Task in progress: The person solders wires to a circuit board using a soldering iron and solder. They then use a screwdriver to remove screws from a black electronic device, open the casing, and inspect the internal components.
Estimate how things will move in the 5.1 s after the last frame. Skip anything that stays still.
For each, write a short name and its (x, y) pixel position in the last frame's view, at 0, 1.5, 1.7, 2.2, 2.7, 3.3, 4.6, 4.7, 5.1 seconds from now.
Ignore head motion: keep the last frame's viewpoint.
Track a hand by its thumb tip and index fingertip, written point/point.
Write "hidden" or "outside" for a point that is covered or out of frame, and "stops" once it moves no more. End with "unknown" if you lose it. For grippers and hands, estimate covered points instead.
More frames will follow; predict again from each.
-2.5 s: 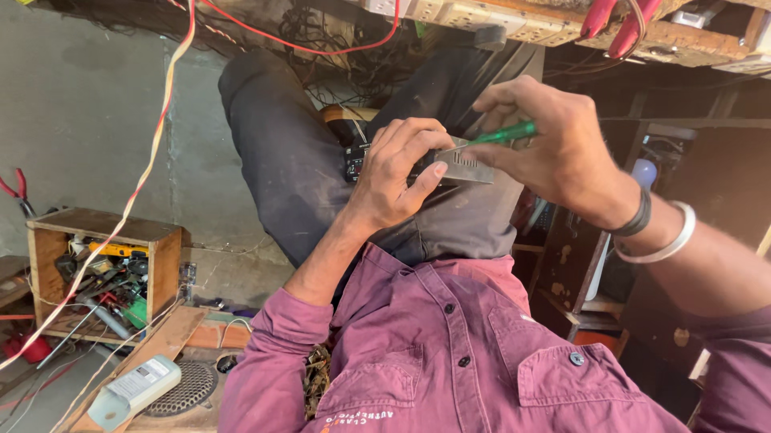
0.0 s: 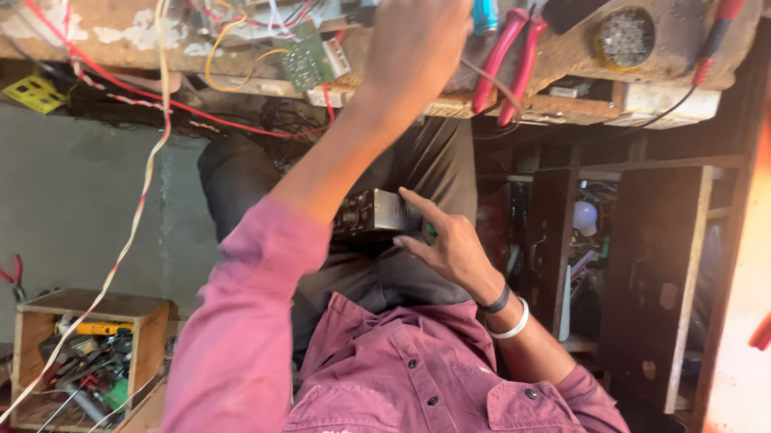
green-handled screwdriver: (430, 230) (460, 180) (459, 178) (449, 205) (435, 206) hidden hidden hidden (428, 207)
black electronic device (amplifier chassis): (376, 214) (370, 200) (369, 199) (373, 210) (372, 211) (367, 205) (343, 206) (347, 207) (366, 205)
right hand: (406, 243)/(413, 192) (446, 180)/(463, 171) (444, 178)/(461, 168) (431, 210)/(462, 208) (443, 219)/(458, 213) (437, 178)/(425, 205) (420, 179)/(428, 201) (418, 185)/(426, 200) (405, 212)/(425, 189)

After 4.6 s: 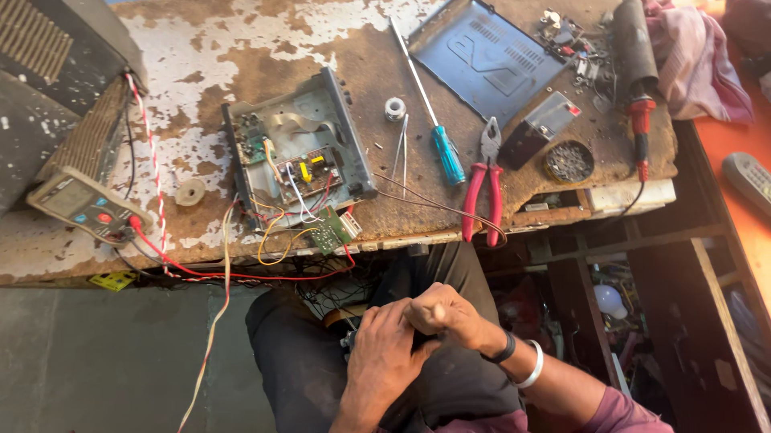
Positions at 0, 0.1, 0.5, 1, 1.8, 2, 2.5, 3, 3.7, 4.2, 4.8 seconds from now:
green-handled screwdriver: hidden hidden (447, 327) (448, 324) (449, 319) (449, 318) (445, 341) (443, 340) (438, 289) (434, 317) (457, 303)
black electronic device (amplifier chassis): (373, 337) (377, 337) (394, 332) (384, 343) (388, 343) (386, 342) (390, 341) (395, 351) (383, 321) (371, 329) (375, 335)
black metal cover with speaker: hidden hidden (418, 328) (408, 333) (393, 340) (392, 340) (411, 338) (395, 348) (382, 316) (375, 335) (378, 338)
left hand: (436, 344)/(416, 310) (439, 341)/(418, 311) (436, 348)/(419, 305) (438, 351)/(426, 311) (437, 332)/(432, 321) (438, 331)/(430, 322) (421, 309)/(413, 302) unknown
right hand: (434, 305)/(447, 319) (433, 311)/(444, 320) (429, 335)/(441, 311) (445, 347)/(448, 325) (454, 333)/(464, 319) (450, 336)/(449, 305) (430, 355)/(427, 305) (423, 366)/(421, 314) (408, 321)/(415, 279) (408, 333)/(429, 315) (437, 335)/(438, 295)

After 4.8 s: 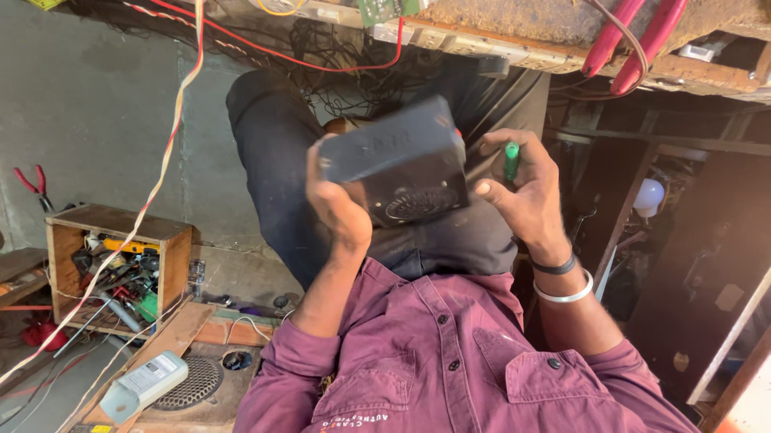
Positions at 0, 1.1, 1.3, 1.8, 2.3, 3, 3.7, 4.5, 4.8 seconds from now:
green-handled screwdriver: (511, 158) (517, 197) (516, 192) (517, 195) (518, 197) (513, 193) (520, 203) (490, 233) (434, 242)
black electronic device (amplifier chassis): (395, 166) (422, 216) (423, 215) (423, 215) (426, 216) (419, 200) (421, 176) (430, 160) (427, 164)
black metal cover with speaker: (398, 171) (427, 243) (427, 241) (427, 240) (431, 240) (426, 238) (429, 221) (435, 204) (423, 215)
left hand: (315, 185)/(345, 145) (359, 222)/(342, 204) (371, 226)/(351, 210) (381, 230)/(355, 222) (382, 227)/(354, 206) (378, 206)/(346, 216) (374, 173)/(366, 153) (396, 189)/(416, 148) (394, 189)/(414, 151)
right hand: (472, 187)/(486, 139) (496, 207)/(502, 181) (475, 209)/(492, 182) (470, 202)/(504, 191) (475, 204)/(505, 191) (475, 195)/(500, 189) (492, 224)/(493, 195) (450, 239)/(470, 193) (430, 245)/(420, 214)

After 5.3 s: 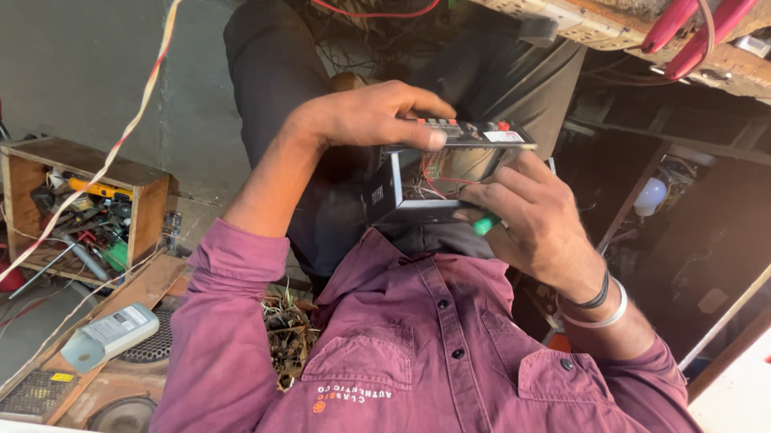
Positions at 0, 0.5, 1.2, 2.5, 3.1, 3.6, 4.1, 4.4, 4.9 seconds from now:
green-handled screwdriver: (484, 225) (526, 207) (517, 234) (528, 211) hidden hidden hidden hidden hidden
black electronic device (amplifier chassis): (455, 147) (464, 142) (470, 154) (434, 187) (409, 181) (408, 179) (428, 183) (426, 190) (426, 203)
black metal cover with speaker: (428, 204) (440, 193) (444, 209) (437, 228) (416, 222) (407, 218) (425, 228) (426, 234) (403, 247)
left hand: (434, 145)/(452, 122) (399, 144)/(427, 123) (404, 152)/(407, 164) (385, 238)/(365, 187) (364, 241)/(346, 191) (368, 238)/(349, 172) (382, 166)/(365, 112) (381, 167)/(368, 122) (380, 188)/(377, 152)
right hand: (462, 220)/(463, 194) (480, 196)/(506, 182) (477, 216)/(501, 201) (494, 251)/(504, 183) (470, 238)/(493, 190) (456, 252)/(481, 201) (464, 266)/(478, 220) (468, 268)/(480, 210) (409, 284)/(430, 239)

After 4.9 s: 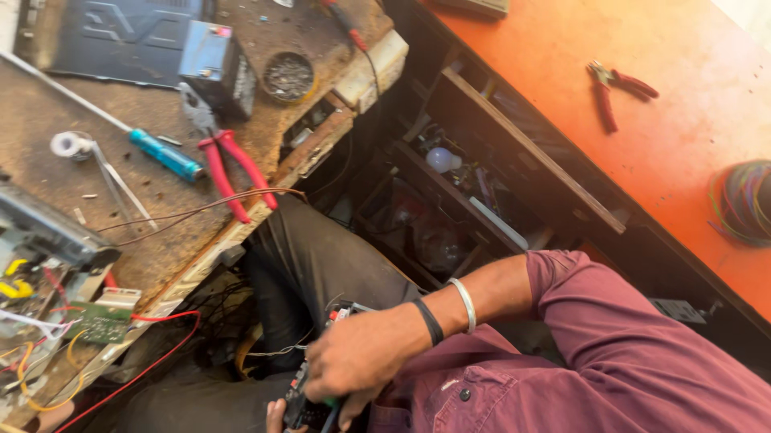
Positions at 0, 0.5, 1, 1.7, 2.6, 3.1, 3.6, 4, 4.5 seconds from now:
green-handled screwdriver: hidden (345, 402) (350, 385) (337, 361) (357, 272) (357, 287) (321, 273) (338, 277) (353, 301)
black electronic device (amplifier chassis): (316, 367) (312, 384) (318, 361) (312, 353) (334, 342) (321, 356) (314, 351) (308, 350) (313, 360)
black metal cover with speaker: (337, 407) (325, 412) (339, 400) (335, 385) (354, 358) (329, 362) (302, 336) (299, 341) (302, 348)
left hand: (296, 390)/(260, 385) outside/(289, 400) (287, 394)/(318, 382) (288, 373)/(308, 359) (284, 371)/(303, 362) (290, 394)/(276, 370) (261, 368)/(264, 373) (247, 377)/(256, 390) (272, 357)/(261, 383)
right hand: (353, 429)/(332, 387) (349, 424)/(346, 393) (345, 406)/(346, 377) (333, 387)/(333, 353) (366, 310)/(329, 282) (337, 316)/(323, 290) (297, 291)/(307, 287) (318, 302)/(317, 288) (348, 341)/(322, 292)

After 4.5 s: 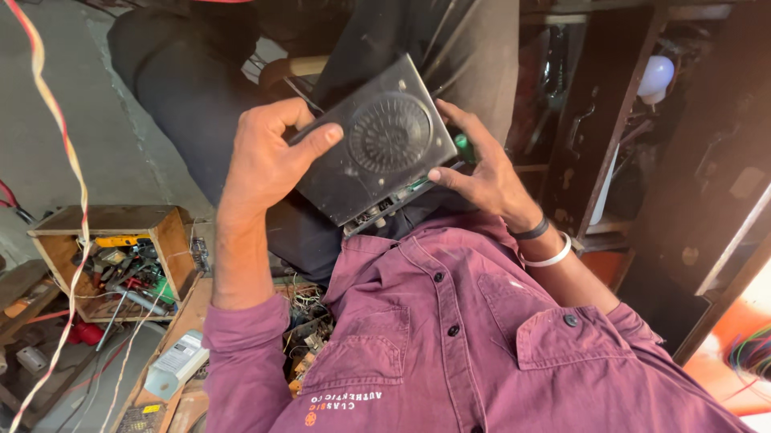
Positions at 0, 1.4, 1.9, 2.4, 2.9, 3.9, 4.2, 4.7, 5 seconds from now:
green-handled screwdriver: (464, 148) (490, 112) (493, 140) (506, 152) (563, 43) (426, 236) (426, 224) stops
black electronic device (amplifier chassis): (379, 168) (381, 177) (381, 187) (383, 179) (370, 196) (389, 201) stops
black metal cover with speaker: (376, 144) (384, 104) (411, 114) (399, 109) (452, 75) (431, 110) stops
left hand: (346, 129)/(310, 142) (351, 61)/(366, 92) (373, 34)/(361, 88) (350, 134)/(358, 111) (368, 150)/(384, 141) (378, 155)/(367, 136) (354, 190)/(345, 169) (354, 177)/(348, 171) (368, 166)/(351, 162)
right hand: (424, 180)/(438, 104) (441, 145)/(475, 46) (489, 118)/(459, 83) (490, 115)/(472, 101) (497, 52)/(505, 60) (400, 245)/(386, 191) (402, 248)/(390, 165) stops

